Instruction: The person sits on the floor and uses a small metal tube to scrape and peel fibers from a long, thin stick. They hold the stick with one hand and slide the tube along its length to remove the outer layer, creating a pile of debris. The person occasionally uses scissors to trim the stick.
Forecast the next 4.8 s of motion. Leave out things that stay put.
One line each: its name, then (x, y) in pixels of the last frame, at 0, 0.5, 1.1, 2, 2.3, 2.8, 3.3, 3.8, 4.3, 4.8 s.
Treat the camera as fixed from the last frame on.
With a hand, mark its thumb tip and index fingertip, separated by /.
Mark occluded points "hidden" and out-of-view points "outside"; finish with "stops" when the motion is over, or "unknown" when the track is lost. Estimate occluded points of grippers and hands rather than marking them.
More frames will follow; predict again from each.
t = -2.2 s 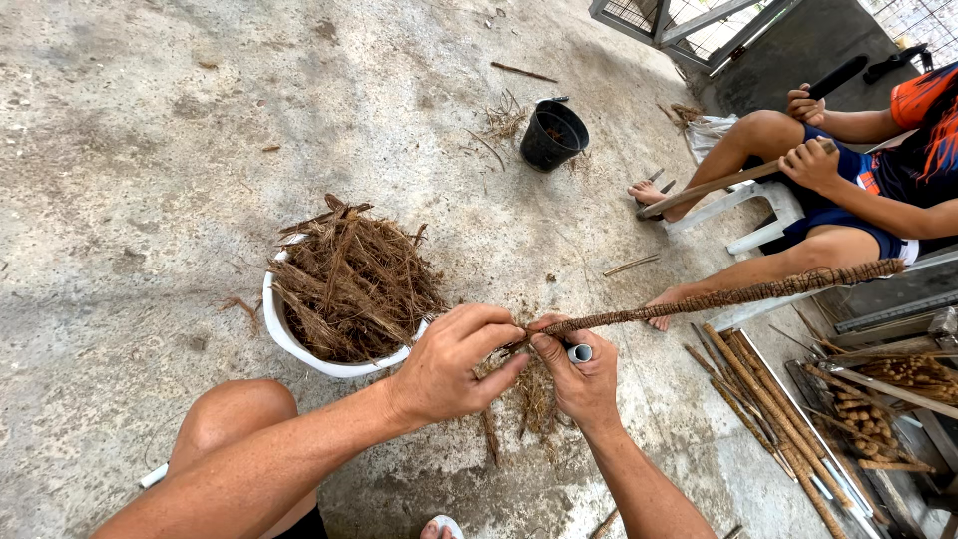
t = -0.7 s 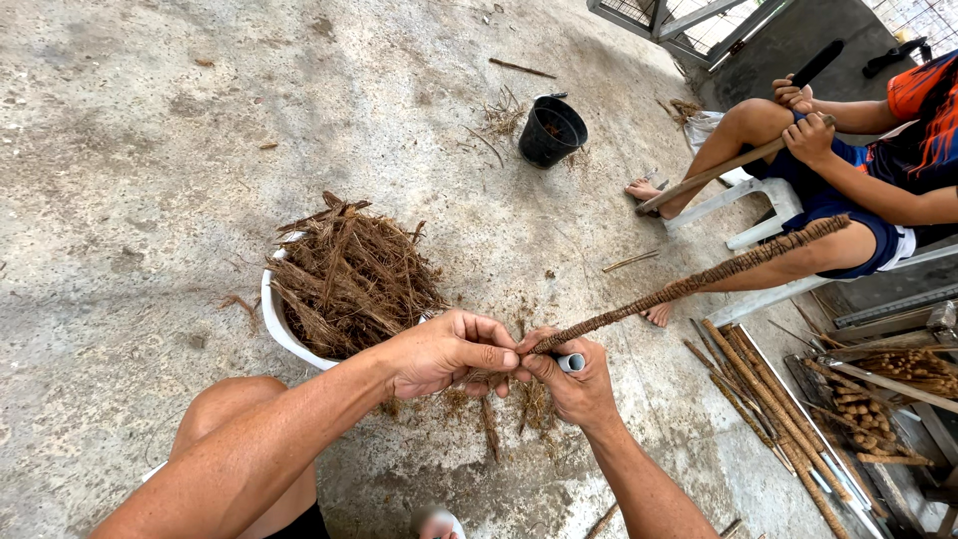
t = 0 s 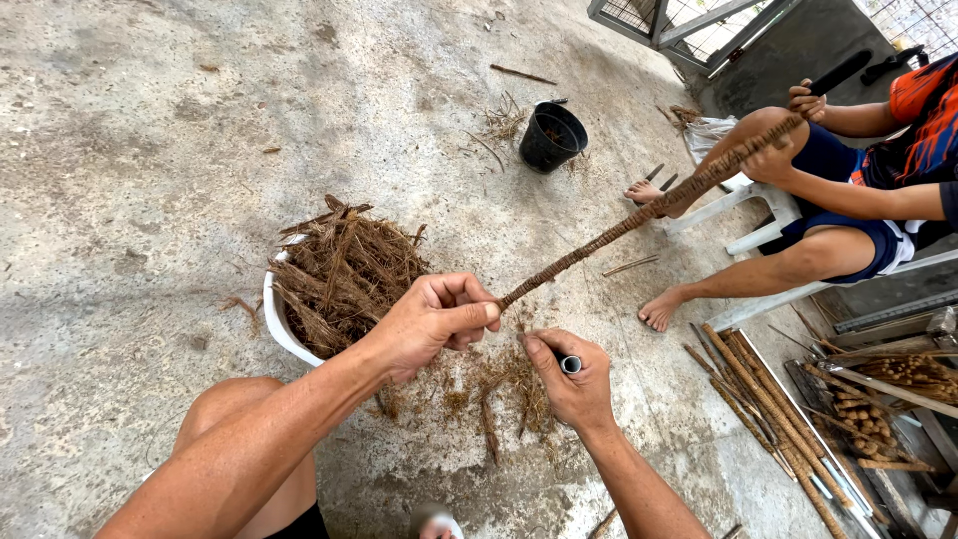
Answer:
long fiber-wrapped brown stick: (636, 220) (615, 277) (578, 379) (595, 366) (621, 309) (594, 291) (580, 251) (567, 256) (572, 342) (610, 440)
small pale gray tube: (570, 365) (509, 385) (540, 377) (545, 360) (540, 361) (523, 363) (494, 411) (504, 380) (554, 368) (570, 329)
left hand: (492, 311)/(489, 318) (493, 318)/(488, 324) (486, 350)/(480, 353) (487, 348)/(484, 351) (494, 326)/(503, 307) (487, 316)/(490, 309) (478, 297)/(477, 289) (474, 291)/(470, 281) (487, 325)/(482, 329) (480, 365)/(483, 371)
right hand: (530, 346)/(524, 339) (491, 363)/(505, 364) (529, 345)/(534, 338) (516, 355)/(512, 366) (510, 346)/(523, 375) (497, 354)/(490, 342) (471, 390)/(471, 375) (488, 372)/(508, 379) (531, 343)/(550, 356) (534, 340)/(563, 352)

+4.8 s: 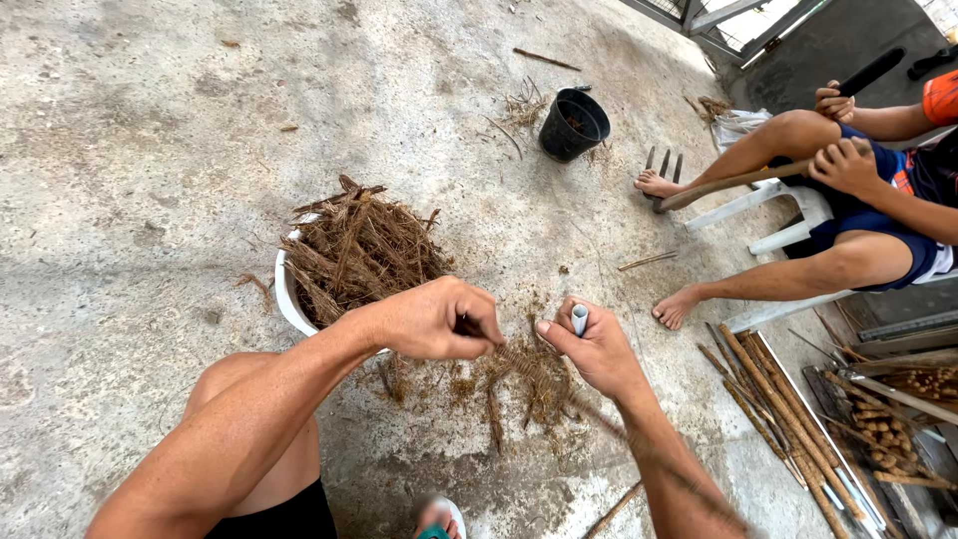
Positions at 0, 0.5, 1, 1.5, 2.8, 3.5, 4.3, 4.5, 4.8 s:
long fiber-wrapped brown stick: (614, 430) (636, 211) (588, 292) (573, 420) (590, 315) (640, 274) (588, 251) (585, 265) (570, 336)
small pale gray tube: (579, 317) (505, 364) (498, 383) (576, 321) (511, 373) (553, 321) (498, 381) (493, 390) (534, 375)
left hand: (486, 348)/(489, 354) (485, 282)/(487, 278) (494, 298)/(494, 299) (481, 344)/(478, 357) (478, 299)/(496, 305) (506, 309)/(513, 304) (493, 286)/(497, 286) (494, 287)/(490, 291) (495, 311)/(492, 316)
right hand: (542, 326)/(571, 340) (483, 358)/(501, 372) (512, 356)/(515, 361) (537, 335)/(568, 339) (522, 344)/(529, 347) (528, 316)/(534, 335) (480, 366)/(508, 377) (484, 378)/(507, 379) (531, 344)/(540, 347)

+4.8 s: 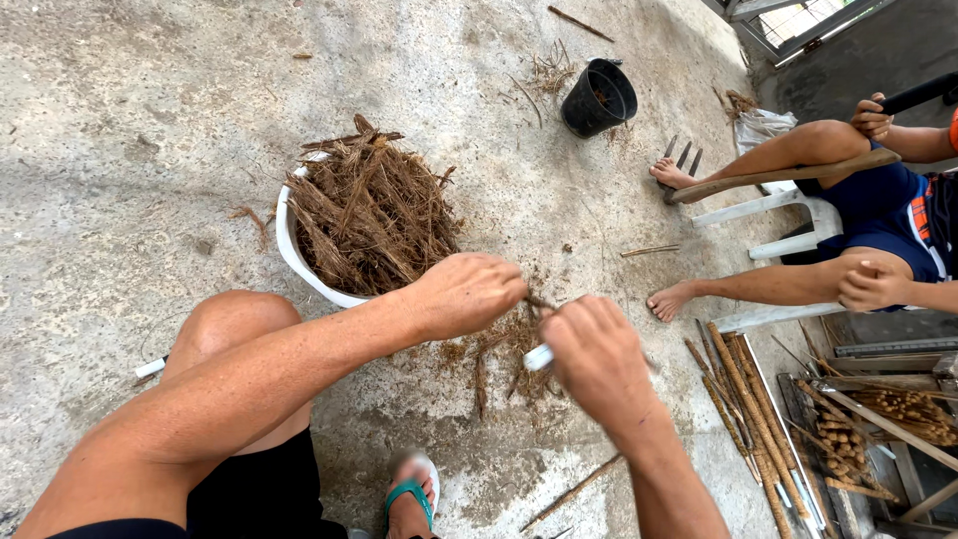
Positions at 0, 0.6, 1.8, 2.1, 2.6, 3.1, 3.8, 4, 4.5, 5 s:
long fiber-wrapped brown stick: (576, 322) (683, 273) (619, 275) (602, 344) (621, 392) (636, 234) (604, 233) (588, 277) (555, 409) (661, 242)
small pale gray tube: (539, 356) (571, 306) (500, 382) (525, 365) (582, 308) (537, 349) (491, 380) (490, 394) (619, 304) (563, 320)
left hand: (504, 286)/(500, 289) (519, 288)/(523, 285) (515, 280)/(512, 283) (510, 288)/(503, 305) (499, 327)/(496, 327) (516, 274)/(515, 263) (504, 248)/(499, 254) (506, 261)/(503, 266) (489, 321)/(480, 325) (513, 273)/(519, 265)
right hand: (540, 325)/(549, 329) (547, 300)/(555, 314) (514, 366)/(518, 365) (532, 336)/(538, 336) (543, 311)/(569, 324) (512, 336)/(522, 349) (484, 368)/(504, 368) (500, 370)/(508, 371) (583, 295)/(611, 307) (538, 310)/(546, 334)

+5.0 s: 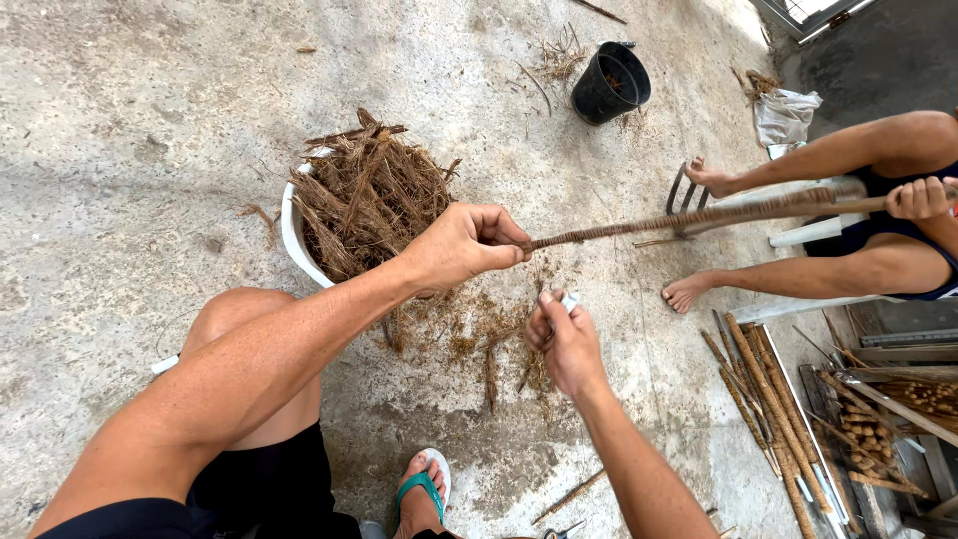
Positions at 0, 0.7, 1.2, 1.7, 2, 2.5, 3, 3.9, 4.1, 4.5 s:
long fiber-wrapped brown stick: (668, 222) (611, 210) (561, 373) (675, 219) (638, 201) (599, 304) (638, 399) (649, 182) (648, 179) (660, 177)
small pale gray tube: (567, 304) (500, 358) (595, 305) (571, 298) (534, 339) (500, 355) (590, 294) (561, 327) (557, 330) (556, 346)
left hand: (515, 257)/(521, 248) (502, 242)/(504, 244) (510, 281)/(522, 290) (518, 249)/(526, 246) (512, 246)/(512, 243) (500, 266)/(507, 273) (513, 307)/(518, 306) (520, 248)/(524, 247) stops
right hand: (542, 295)/(550, 318) (492, 340)/(516, 351) (565, 282)/(584, 296) (547, 290)/(554, 304) (509, 326)/(525, 343) (511, 330)/(523, 336) (551, 297)/(575, 313) (525, 307)/(549, 330) stops

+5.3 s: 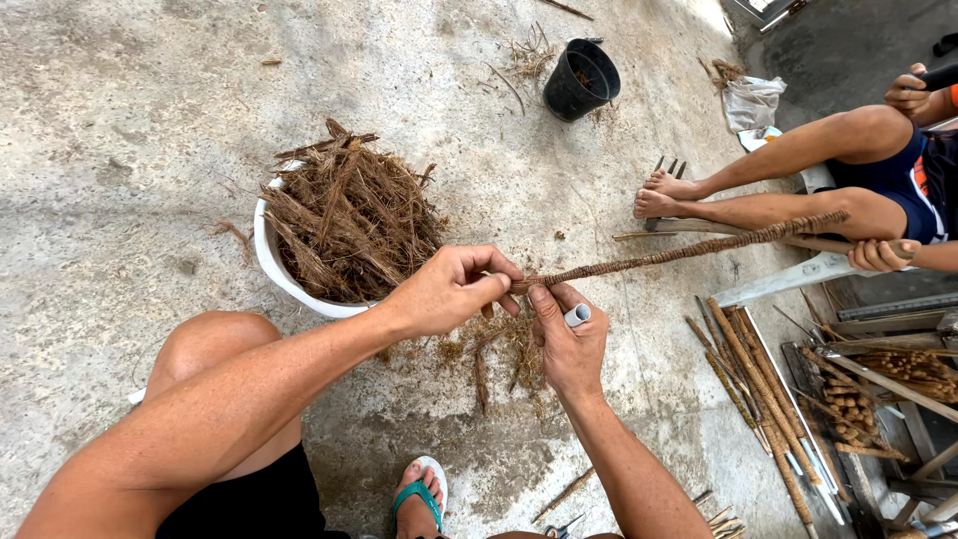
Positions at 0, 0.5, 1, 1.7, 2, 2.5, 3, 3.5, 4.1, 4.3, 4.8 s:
long fiber-wrapped brown stick: (674, 255) (669, 249) (660, 251) (619, 244) (616, 243) (638, 238) (649, 233) (652, 243) (651, 239) (648, 240) (660, 247)
small pale gray tube: (578, 314) (587, 316) (598, 312) (586, 313) (581, 314) (576, 314) (571, 317) stops
left hand: (500, 283)/(514, 286) (499, 293)/(512, 283) (473, 287)/(520, 286) (473, 313)/(513, 327) (493, 332)/(510, 322) (501, 315)/(496, 305) (510, 309)/(510, 303) (511, 304)/(498, 304) (504, 309)/(503, 306) (510, 293)/(509, 298) (514, 303)/(517, 301)
right hand: (537, 292)/(528, 299) (548, 293)/(541, 308) (561, 290)/(557, 307) (547, 299)/(545, 318) (542, 300)/(544, 321) (537, 298)/(527, 310) (532, 300)/(521, 305) stops

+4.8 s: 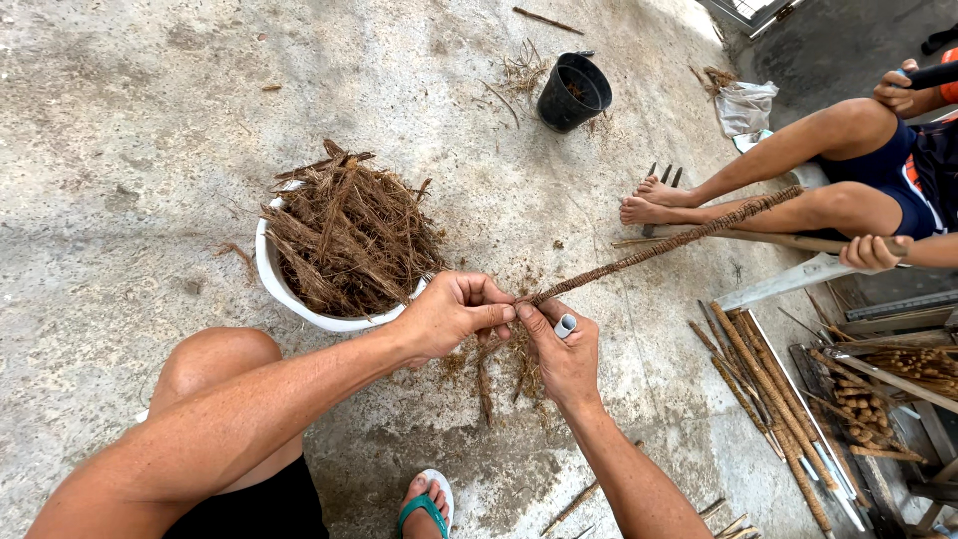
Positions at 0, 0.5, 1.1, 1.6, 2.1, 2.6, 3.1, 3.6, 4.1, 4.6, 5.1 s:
long fiber-wrapped brown stick: (650, 252) (641, 239) (640, 271) (647, 233) (638, 203) (654, 201) (647, 214) (631, 194) (602, 274) (549, 456) (618, 240)
small pale gray tube: (564, 326) (570, 338) (555, 351) (542, 367) (533, 370) (570, 355) (554, 359) (537, 377) (492, 392) (545, 324) (544, 342)
left hand: (510, 312)/(512, 310) (511, 304)/(512, 307) (500, 312)/(501, 318) (514, 305)/(512, 311) (510, 304)/(518, 305) (512, 308)/(516, 306) (510, 307)/(515, 305) (508, 288)/(508, 288) (496, 289)/(492, 294) (449, 358)/(452, 352) (495, 287)/(494, 285)
right hand: (525, 309)/(517, 316) (530, 312)/(553, 290) (522, 318)/(529, 311) (521, 320)/(527, 313) (521, 319)/(525, 301) (523, 330)/(525, 315) (513, 332)/(523, 307) (509, 337)/(535, 347) (491, 358)/(504, 367) (508, 333)/(538, 341) (515, 330)/(522, 350)

